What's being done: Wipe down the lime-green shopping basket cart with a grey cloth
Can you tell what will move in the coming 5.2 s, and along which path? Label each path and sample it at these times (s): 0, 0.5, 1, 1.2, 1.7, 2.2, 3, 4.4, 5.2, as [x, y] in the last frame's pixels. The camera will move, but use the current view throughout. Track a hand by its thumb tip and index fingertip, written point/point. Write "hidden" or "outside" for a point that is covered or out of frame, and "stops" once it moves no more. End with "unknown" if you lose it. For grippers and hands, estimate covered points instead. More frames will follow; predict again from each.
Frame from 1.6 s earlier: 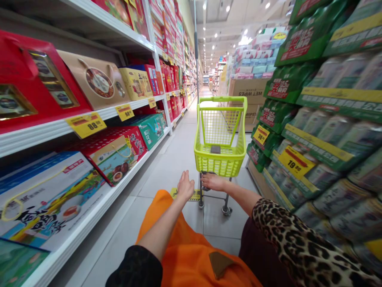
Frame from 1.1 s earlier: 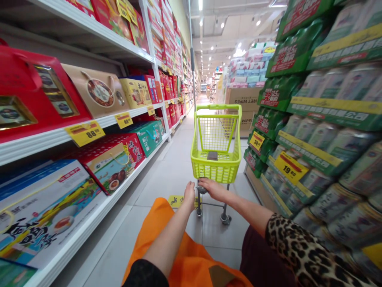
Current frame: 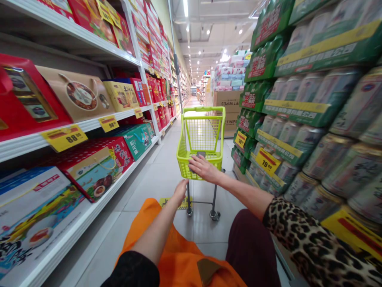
grey cloth: [193, 166] [202, 180] [202, 176] [200, 169] [205, 173] [213, 168] [203, 159] [189, 173] hidden
left hand: [188, 180]/[189, 179] [185, 193]/[184, 180] unknown
right hand: [195, 172]/[187, 170] [201, 186]/[196, 187] [202, 186]/[200, 188] [206, 179]/[200, 181] [205, 181]/[200, 171] [214, 174]/[205, 172] [204, 170]/[194, 167] [189, 181]/[182, 178] unknown

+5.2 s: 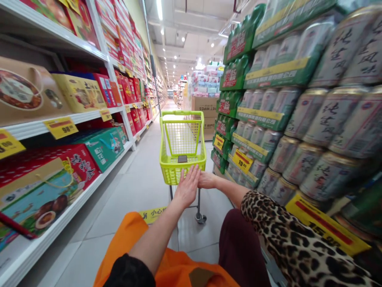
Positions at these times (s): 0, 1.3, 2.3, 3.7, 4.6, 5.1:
lime-green shopping basket cart: [183, 153] [183, 153] [180, 144] [187, 151] [185, 151] [184, 151]
grey cloth: hidden [176, 169] [193, 169] [227, 159] [213, 153] [204, 153]
left hand: [192, 184]/[200, 169] [168, 191]/[168, 174] [181, 173]/[182, 160] [188, 167]/[196, 155] [190, 161]/[195, 149] [174, 157]/[179, 144]

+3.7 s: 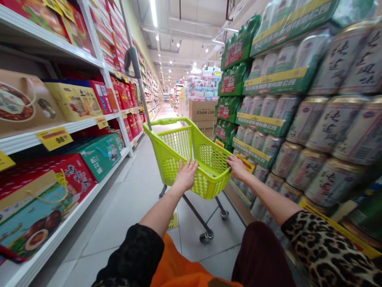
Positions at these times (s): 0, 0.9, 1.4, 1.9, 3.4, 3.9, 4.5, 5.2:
lime-green shopping basket cart: [190, 159] [189, 160] [186, 158] [183, 159] [185, 158] [186, 160] [181, 157] [182, 157]
grey cloth: [230, 167] [217, 162] [207, 162] [204, 164] [225, 166] [179, 158] [163, 154] [169, 155]
left hand: [192, 178]/[199, 165] [194, 172]/[198, 158] [177, 168]/[182, 153] [166, 163]/[171, 150] [164, 161]/[169, 149] [163, 162]/[168, 149] [150, 159]/[154, 143] [133, 158]/[140, 141]
right hand: [233, 169]/[225, 162] [215, 167]/[213, 158] [210, 164]/[205, 158] [203, 163]/[204, 161] [224, 165]/[223, 162] [180, 158]/[181, 156] [164, 153]/[164, 151] [170, 155]/[171, 153]

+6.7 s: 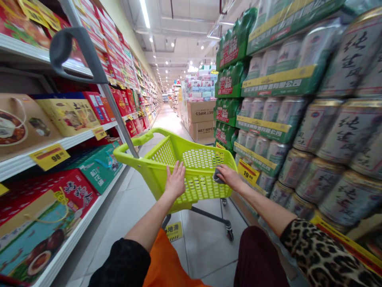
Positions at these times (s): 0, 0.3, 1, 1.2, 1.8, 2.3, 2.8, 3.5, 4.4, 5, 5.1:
lime-green shopping basket cart: [182, 171] [182, 170] [189, 174] [188, 172] [189, 172] [190, 177] [193, 176] [186, 174] [189, 172] [185, 172] [184, 171]
grey cloth: [218, 176] [197, 175] [205, 177] [213, 176] [205, 174] [125, 138] [107, 101] [129, 135] [169, 170] [187, 172] [204, 170]
left hand: [182, 182]/[185, 167] [180, 182]/[184, 167] [164, 180]/[169, 165] [166, 180]/[170, 165] [164, 178]/[166, 162] [137, 170]/[130, 153] [140, 178]/[139, 158] [141, 180]/[143, 160] [161, 170]/[165, 157] [178, 170]/[177, 163] [180, 171]/[179, 166]
right hand: [219, 175]/[216, 169] [199, 174]/[197, 168] [205, 174]/[201, 170] [211, 173]/[209, 168] [205, 170]/[203, 167] [128, 140]/[122, 136] [105, 100]/[97, 101] [135, 142]/[127, 141] [172, 167]/[167, 162] [184, 167]/[187, 167] [201, 165]/[203, 166]

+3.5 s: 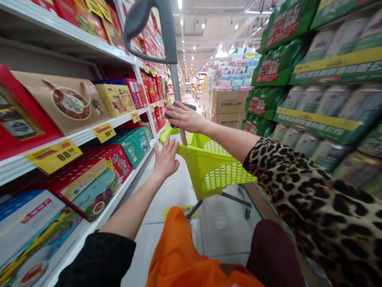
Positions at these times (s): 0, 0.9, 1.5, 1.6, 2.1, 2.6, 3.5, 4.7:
lime-green shopping basket cart: [212, 162] [215, 160] [211, 160] [209, 159] [210, 160] [207, 159] [208, 158] [203, 159]
grey cloth: [171, 118] [199, 155] [215, 160] [233, 161] [237, 161] [259, 165] hidden [196, 185]
left hand: [177, 159]/[179, 142] [194, 154]/[198, 143] [209, 157]/[208, 150] [211, 158]/[209, 153] [218, 160]/[215, 154] [213, 160]/[211, 155] [207, 157]/[205, 148] [164, 189]/[165, 186]
right hand: [176, 125]/[169, 123] [202, 153]/[198, 147] [213, 155]/[215, 156] [230, 156]/[231, 157] [233, 155]/[233, 157] [261, 158]/[259, 163] unknown

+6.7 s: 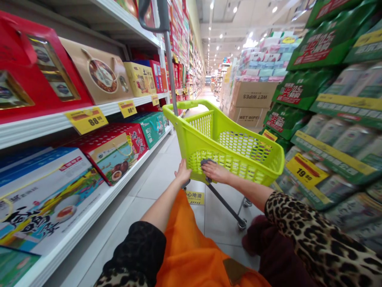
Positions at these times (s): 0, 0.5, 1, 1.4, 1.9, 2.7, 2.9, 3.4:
grey cloth: [207, 167] [211, 162] [213, 151] [226, 166] [243, 171] [252, 149] [257, 169] [246, 154]
left hand: [190, 171]/[186, 158] [199, 180]/[197, 165] [203, 182]/[202, 166] [212, 183]/[214, 168] [222, 181]/[224, 166] [236, 170]/[240, 156] [241, 173]/[246, 159] [228, 173]/[231, 161]
right hand: [208, 177]/[204, 175] [210, 164]/[206, 162] [214, 159]/[207, 156] [230, 174]/[221, 171] [243, 175]/[236, 172] [256, 155]/[246, 151] [261, 173]/[252, 171] [248, 160]/[240, 156]

